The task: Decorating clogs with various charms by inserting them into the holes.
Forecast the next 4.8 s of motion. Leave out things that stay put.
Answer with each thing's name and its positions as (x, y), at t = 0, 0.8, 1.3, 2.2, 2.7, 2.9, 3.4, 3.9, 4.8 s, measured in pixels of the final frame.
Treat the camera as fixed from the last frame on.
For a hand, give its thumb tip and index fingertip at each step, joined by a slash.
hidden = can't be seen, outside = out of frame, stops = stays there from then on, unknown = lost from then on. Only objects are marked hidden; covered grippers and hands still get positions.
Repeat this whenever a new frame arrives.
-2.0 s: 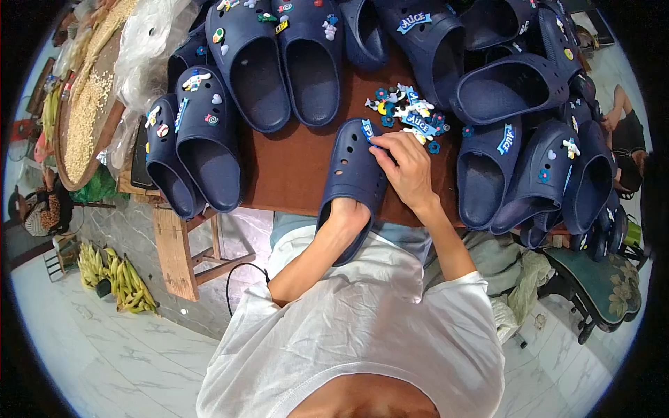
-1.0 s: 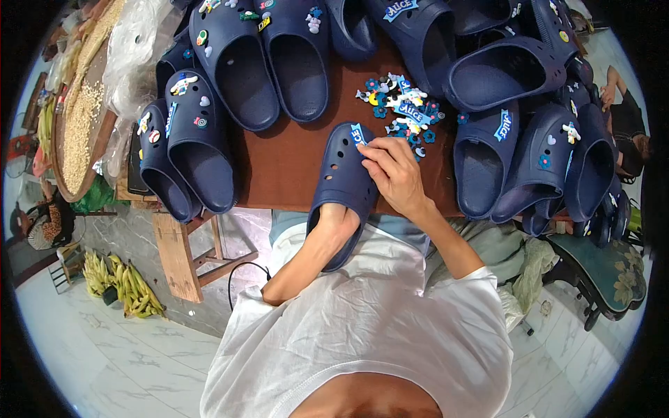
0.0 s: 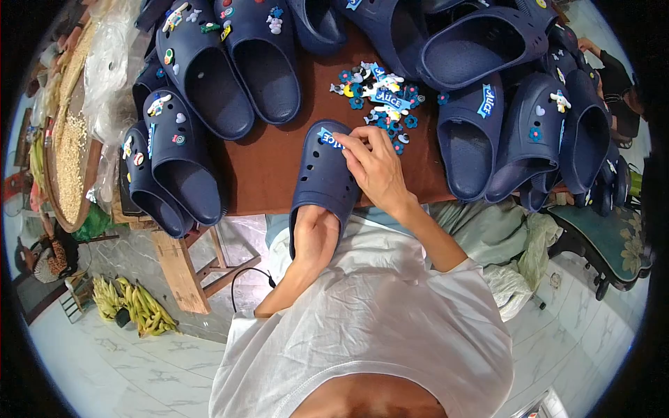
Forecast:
blue flower charm: hidden hidden hidden (403, 105) (364, 169) (361, 172) (362, 176) (358, 195) (347, 196)
left hand: (318, 201)/(327, 182) (323, 199)/(328, 175) (324, 198)/(329, 175) (327, 193)/(332, 172) (338, 185)/(344, 171) (338, 184)/(345, 170) (343, 195)/(348, 178) (358, 206)/(353, 184) (350, 205)/(346, 211)
right hand: (347, 154)/(338, 135) (398, 129)/(393, 117) (404, 107)/(406, 82) (399, 112)/(409, 94) (357, 181)/(365, 161) (357, 185)/(358, 164) (367, 176)/(366, 168) (362, 192)/(360, 188) (354, 193)/(356, 188)

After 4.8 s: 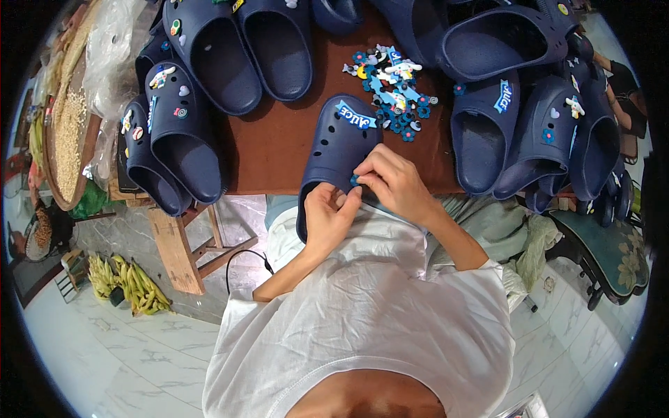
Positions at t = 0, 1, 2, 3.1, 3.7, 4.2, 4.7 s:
left hand: (357, 189)/(353, 195) (364, 186)/(359, 183) (361, 176)/(355, 156) (358, 173)/(359, 159) (358, 174)/(357, 156) (321, 161)/(340, 147) (302, 155)/(331, 139)
right hand: (363, 177)/(365, 172) (368, 179)/(365, 174) (418, 137)/(416, 123) (375, 159)/(372, 153) (371, 157)/(369, 150) (371, 163)/(371, 153) (420, 129)/(419, 112)

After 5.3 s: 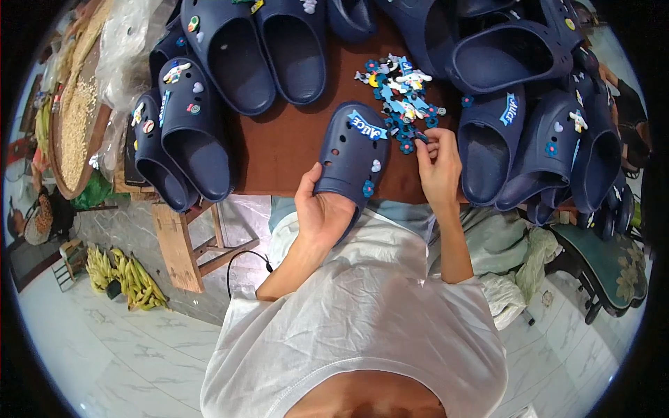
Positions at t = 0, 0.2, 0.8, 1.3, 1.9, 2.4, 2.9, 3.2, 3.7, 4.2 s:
navy blue clog: (350, 165) (352, 165) (351, 167) (346, 179) (342, 185) (351, 183) (355, 183) stops
blue Alice banner charm: (367, 127) (378, 130) (381, 127) hidden hidden (382, 147) (380, 156) (381, 156) (390, 151) (399, 143)
blue flower charm: (368, 188) (374, 191) (379, 191) (382, 204) (371, 212) (367, 215) (363, 214) (364, 213) (373, 209) (380, 212)
lavender heart charm: (375, 165) (381, 167) (385, 175) (388, 182) (381, 191) (379, 193) (376, 194) (377, 194) (386, 190) hidden
pink and green lollipop charm: (421, 137) (401, 144) (364, 139) (372, 148) (369, 155) (356, 154) (350, 158) (350, 158) (360, 152) (371, 153)
blue flower charm: hidden hidden hidden hidden hidden hidden (405, 146) (403, 146) (394, 133) (350, 175)
left hand: (315, 165)/(341, 150) (323, 164)/(351, 150) (330, 163)/(355, 149) (343, 170)/(365, 159) (341, 179)/(358, 171) (327, 176)/(352, 169) (323, 181)/(346, 172) (320, 184)/(343, 174) (333, 177)/(353, 168) (335, 171)/(358, 170)
right hand: (419, 143)/(426, 136) (404, 150)/(410, 142) (371, 157)/(369, 146) (381, 154)/(380, 144) (377, 164)/(379, 156) (368, 184)/(359, 158) (407, 148)/(404, 138) (402, 128)/(405, 119) (400, 144)/(403, 136) (369, 187)/(358, 175)

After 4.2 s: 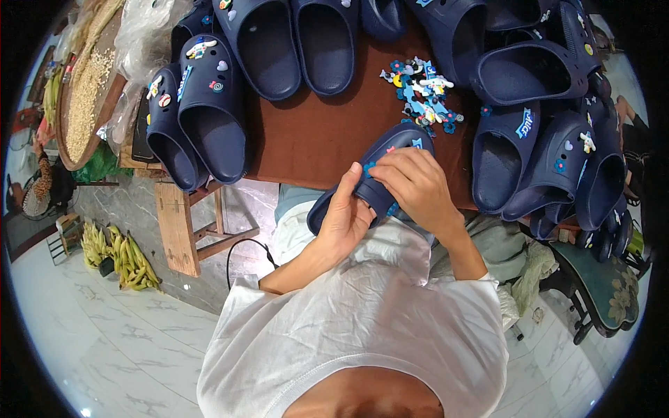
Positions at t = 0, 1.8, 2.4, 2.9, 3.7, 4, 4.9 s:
navy blue clog: (373, 179) (378, 167) (367, 132) (379, 73) outside outside outside
blue Alice banner charm: (418, 144) (406, 142) (386, 90) (386, 9) outside hidden hidden
blue flower charm: (393, 210) (389, 199) (383, 158) (411, 74) outside hidden hidden
lavender heart charm: hidden (403, 181) (396, 134) (417, 52) hidden hidden hidden
pink and green lollipop charm: (391, 150) (376, 143) (350, 98) (353, 25) outside hidden hidden
blue flower charm: (369, 169) (359, 162) (338, 123) (347, 50) outside hidden hidden
left hand: (354, 164)/(375, 167) (362, 164)/(375, 156) (374, 174)/(364, 138) (381, 154)/(364, 100) (260, 14)/(264, 13) outside (326, 43)/(334, 33)
right hand: (386, 183)/(377, 170) (406, 152)/(422, 127) (411, 150)/(426, 125) (372, 175)/(382, 138) (394, 152)/(398, 124) (451, 156)/(466, 135) (533, 85)/(559, 98)

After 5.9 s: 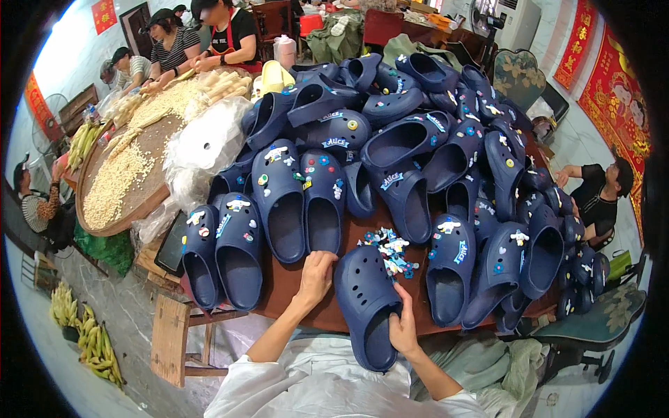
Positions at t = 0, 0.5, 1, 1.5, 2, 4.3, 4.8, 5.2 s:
navy blue clog: (368, 303) (358, 305) (345, 306) (345, 306) (346, 311) hidden (339, 309) (339, 309)
left hand: (329, 266)/(336, 259) (320, 288)/(323, 280) (341, 331)/(346, 323) (362, 340)/(363, 328) (348, 315)/(351, 311) unknown
right hand: (395, 316)/(395, 287) (381, 324)/(383, 295) (367, 324)/(374, 296) (388, 270)/(390, 257) (389, 262)/(389, 253) (391, 276)/(394, 261) (407, 283)/(407, 270) (401, 293)/(407, 286)

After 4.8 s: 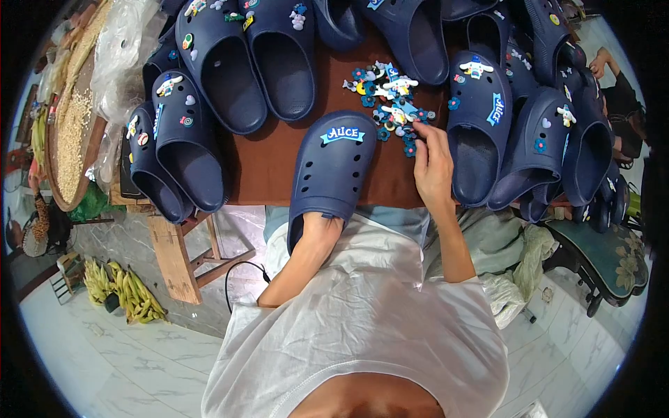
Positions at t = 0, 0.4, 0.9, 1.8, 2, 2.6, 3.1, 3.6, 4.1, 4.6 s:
blue flower charm: (411, 149) (411, 150) (386, 174) (357, 192) (356, 192) (356, 184) (358, 184) (360, 183) (363, 186) (368, 188)
lavender heart charm: hidden hidden hidden hidden hidden (400, 131) (400, 132) (365, 152) stops
left hand: (315, 173)/(324, 162) (324, 182)/(326, 171) (332, 188)/(329, 173) (334, 201)/(334, 186) (337, 203)/(336, 188) (324, 191)/(324, 178) (326, 177)/(328, 165) (330, 172)/(336, 160) (333, 175)/(338, 164) (338, 178)/(343, 166)
right hand: (419, 142)/(417, 125) (410, 154)/(418, 146) (388, 174)/(390, 165) (358, 192)/(364, 186) (357, 190)/(362, 183) (400, 152)/(398, 142) (400, 137)/(408, 132) (367, 156)/(373, 151) (361, 161)/(368, 152) (366, 158)/(376, 150)

